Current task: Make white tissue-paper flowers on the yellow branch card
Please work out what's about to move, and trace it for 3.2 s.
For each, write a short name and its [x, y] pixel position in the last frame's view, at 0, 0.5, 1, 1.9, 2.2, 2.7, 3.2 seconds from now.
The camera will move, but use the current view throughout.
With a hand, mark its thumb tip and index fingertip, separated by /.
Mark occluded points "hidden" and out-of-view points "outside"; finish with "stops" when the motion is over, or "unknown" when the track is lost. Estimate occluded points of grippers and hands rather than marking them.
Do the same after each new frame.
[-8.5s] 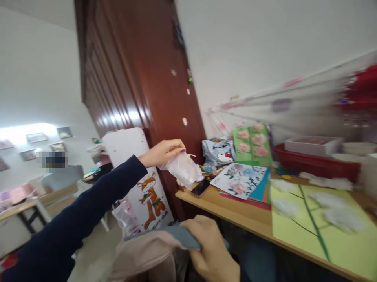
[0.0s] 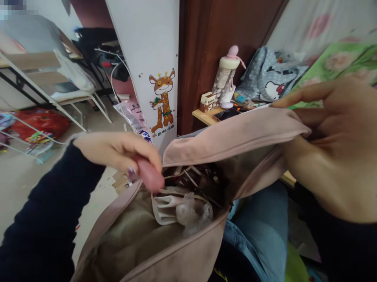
pink and grey-blue backpack: hidden [188, 195] [198, 205] [205, 219] stops
rounded pink lip gloss: [150, 175] [218, 72] [241, 175] [247, 216] [248, 211] [249, 212] [252, 213]
left hand: [150, 177]/[153, 180] [220, 96]/[226, 104] [249, 178]/[249, 175] [245, 220]/[236, 215] [245, 207]/[237, 215] [247, 211]/[239, 207] [247, 214]/[240, 209]

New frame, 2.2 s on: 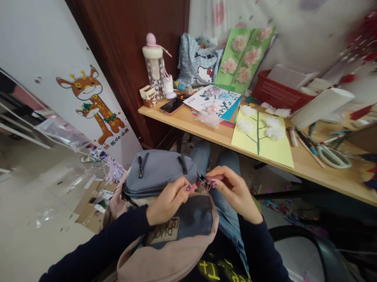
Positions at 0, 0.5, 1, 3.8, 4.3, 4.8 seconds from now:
pink and grey-blue backpack: [165, 211] [165, 211] [165, 211] [135, 204] [141, 203] [150, 204]
left hand: [191, 185]/[189, 194] [191, 188]/[189, 187] [193, 190]/[191, 188] [139, 185]/[158, 171] [166, 178]/[179, 183] unknown
right hand: [212, 180]/[208, 179] [218, 183]/[216, 182] [213, 188]/[207, 187] [163, 113]/[179, 134] [169, 120]/[179, 126] [174, 132]/[182, 131]

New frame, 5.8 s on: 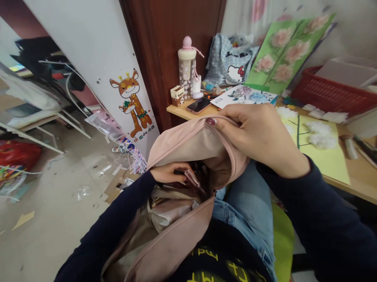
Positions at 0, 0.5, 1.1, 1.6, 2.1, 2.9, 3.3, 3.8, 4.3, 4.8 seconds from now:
pink and grey-blue backpack: [177, 192] [178, 193] [181, 206] [186, 200] stops
mauve lip gloss tube: hidden hidden [206, 186] [206, 178] [227, 201] [245, 200] [254, 211] [240, 198] [239, 202] [242, 206]
lip gloss cap with applicator wand: hidden hidden hidden [223, 178] [245, 206] [273, 206] [280, 219] [323, 217] [318, 219] [312, 222]
left hand: [191, 182]/[193, 179] [200, 189]/[200, 189] [205, 188]/[203, 180] [213, 187]/[206, 174] [222, 184]/[218, 183] [260, 214]/[235, 203] [255, 196]/[221, 215] [244, 181]/[207, 204] [241, 182]/[208, 207] [245, 185]/[209, 208]
right hand: [213, 120]/[219, 131] [211, 125]/[214, 128] [204, 152]/[205, 160] [221, 160]/[226, 194] [253, 203]/[236, 204] [278, 213]/[270, 198] [288, 227]/[282, 231] [337, 227]/[340, 224] [328, 230]/[335, 235] [318, 233]/[329, 239]

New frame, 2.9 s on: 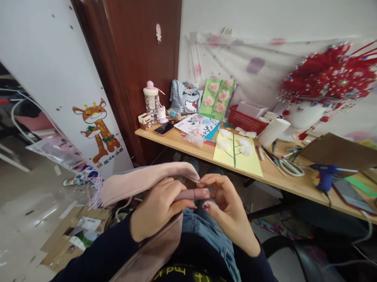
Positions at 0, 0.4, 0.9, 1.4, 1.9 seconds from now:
lip gloss cap with applicator wand: [202, 193] [203, 200] [223, 192] [221, 195] [219, 197]
left hand: [196, 202]/[184, 201] [191, 189]/[172, 212] [182, 180]/[162, 206] [181, 181]/[163, 208] [183, 182]/[163, 209]
right hand: [202, 197]/[202, 189] [209, 204]/[202, 206] [231, 197]/[227, 193] [227, 200]/[226, 200] [224, 204]/[222, 203]

